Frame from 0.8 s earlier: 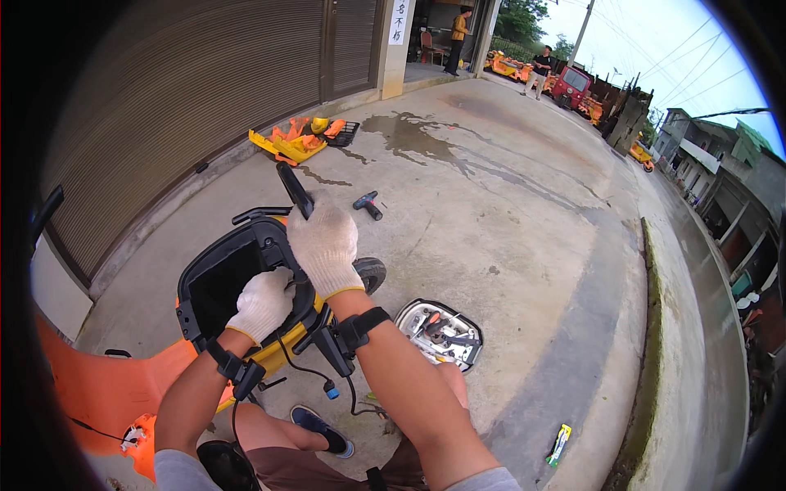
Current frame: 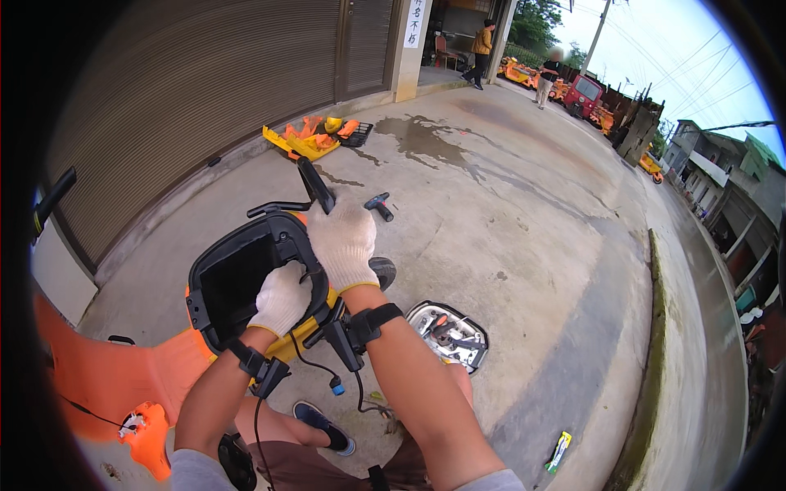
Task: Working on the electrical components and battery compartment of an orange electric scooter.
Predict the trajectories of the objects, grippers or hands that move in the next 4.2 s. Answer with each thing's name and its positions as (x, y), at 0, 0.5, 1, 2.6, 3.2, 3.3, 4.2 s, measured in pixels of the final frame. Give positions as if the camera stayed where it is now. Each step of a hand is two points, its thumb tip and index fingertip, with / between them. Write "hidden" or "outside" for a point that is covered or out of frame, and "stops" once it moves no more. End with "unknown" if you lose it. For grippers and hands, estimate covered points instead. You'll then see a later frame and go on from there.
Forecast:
metal socket wrench: (303, 277) (296, 281) (288, 274) (329, 307) (289, 265) (289, 263) (323, 300)
left hand: (307, 278)/(301, 274) (306, 285)/(300, 276) (292, 277)/(290, 278) (319, 281)/(333, 291) (298, 273)/(280, 281) (297, 271)/(277, 278) (312, 278)/(321, 287)

